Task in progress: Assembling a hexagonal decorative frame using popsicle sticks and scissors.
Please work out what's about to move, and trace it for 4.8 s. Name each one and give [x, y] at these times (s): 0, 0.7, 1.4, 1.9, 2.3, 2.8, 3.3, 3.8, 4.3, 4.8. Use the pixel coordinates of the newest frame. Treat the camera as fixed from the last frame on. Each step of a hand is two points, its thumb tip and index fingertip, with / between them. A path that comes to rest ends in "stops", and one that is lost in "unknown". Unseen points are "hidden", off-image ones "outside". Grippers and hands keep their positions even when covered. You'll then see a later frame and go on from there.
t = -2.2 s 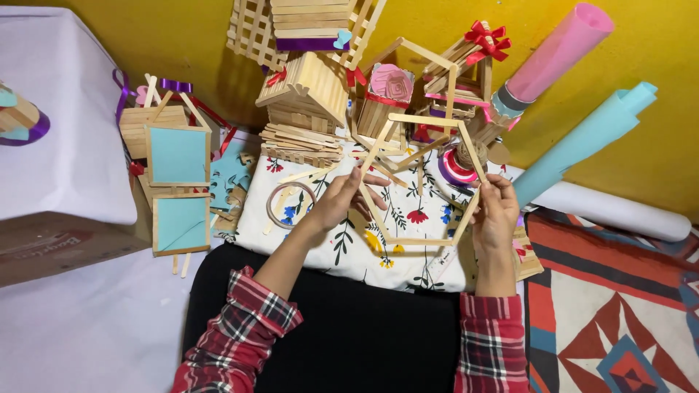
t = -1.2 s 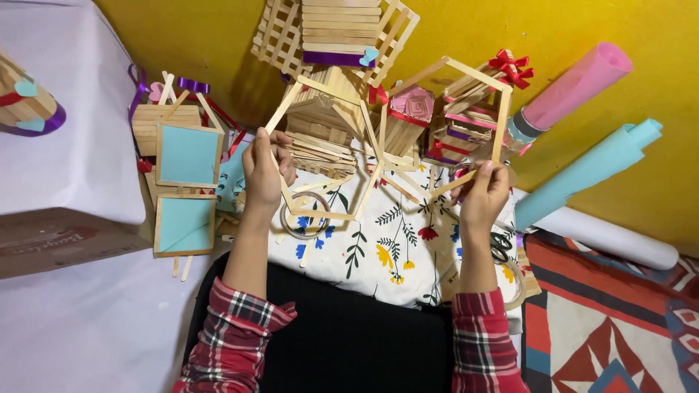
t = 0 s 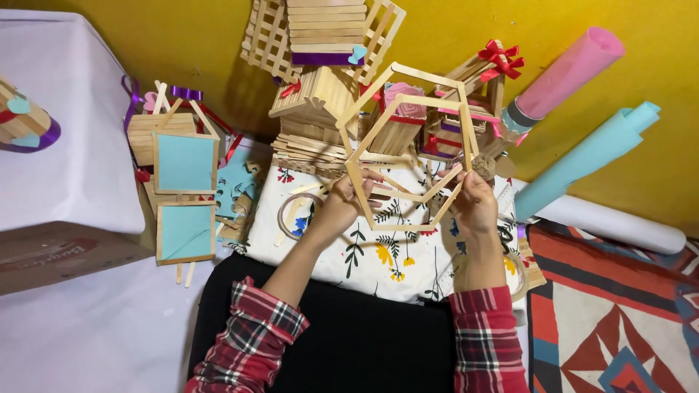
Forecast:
hexagonal popsicle stick frame: [407, 163] [415, 192] [408, 167] [415, 157] [406, 155] [409, 147] [403, 152] [408, 151] [404, 158] [403, 167]
hexagonal popsicle stick frame: [405, 133] [420, 184] [420, 161] [418, 145] [414, 143] [409, 137] [404, 127] stops
left hand: [370, 181]/[378, 180] [360, 180]/[372, 185] [362, 186]/[363, 160] [360, 165]/[365, 133] [356, 156]/[353, 145] [350, 161]/[351, 152] [346, 150]/[340, 147] [348, 190]/[351, 171] [348, 180]/[349, 178] [347, 166]/[353, 169]
right hand: [474, 172]/[461, 180] [487, 175]/[478, 187] [477, 171]/[465, 180] [477, 167]/[463, 175] [473, 167]/[459, 166] [476, 166]/[461, 163] [461, 169]/[455, 156] [462, 171]/[465, 160] [455, 177]/[457, 170] [446, 193]/[453, 186]

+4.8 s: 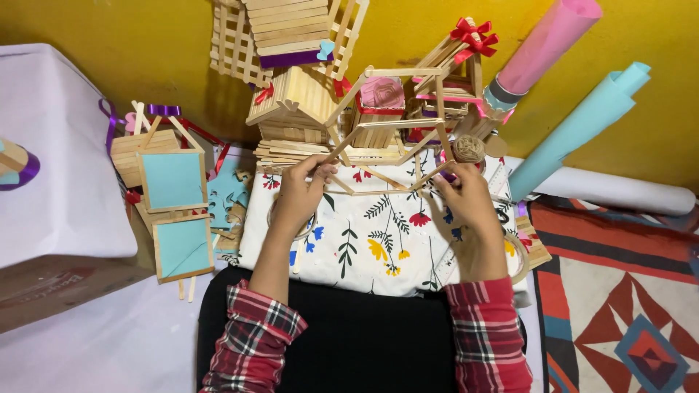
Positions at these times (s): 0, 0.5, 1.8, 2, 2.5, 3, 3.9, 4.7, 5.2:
hexagonal popsicle stick frame: [388, 157] [392, 163] [396, 167] [401, 174] [396, 170] [399, 170] [401, 183] [402, 176] [399, 167]
beige tape roll: [503, 257] [490, 254] [401, 227] stops
ball of jute twine: [469, 150] [469, 150] [469, 150] [469, 150] [469, 150] [470, 148] [431, 191] stops
left hand: [330, 163]/[336, 165] [334, 164]/[341, 166] [338, 176]/[342, 173] [340, 176]/[347, 175] [339, 180]/[343, 173] [341, 187]/[345, 180] [343, 192]/[346, 178] [349, 193]/[345, 186] [347, 189]/[345, 186]
right hand: [436, 178]/[442, 171] [468, 264]/[493, 219] [417, 220]/[425, 218] [453, 200]/[474, 183] [464, 194]/[466, 177] [463, 158]/[479, 144] [451, 196]/[455, 179] [443, 199]/[446, 176] [447, 196]/[451, 185]

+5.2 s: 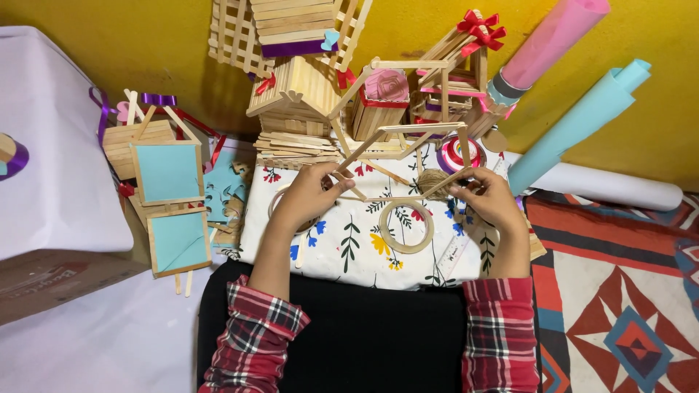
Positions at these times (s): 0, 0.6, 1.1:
ball of jute twine: [435, 183] [437, 182] [451, 146]
right hand: [451, 193]/[455, 181] [450, 188]/[447, 171] [450, 147]/[466, 140]

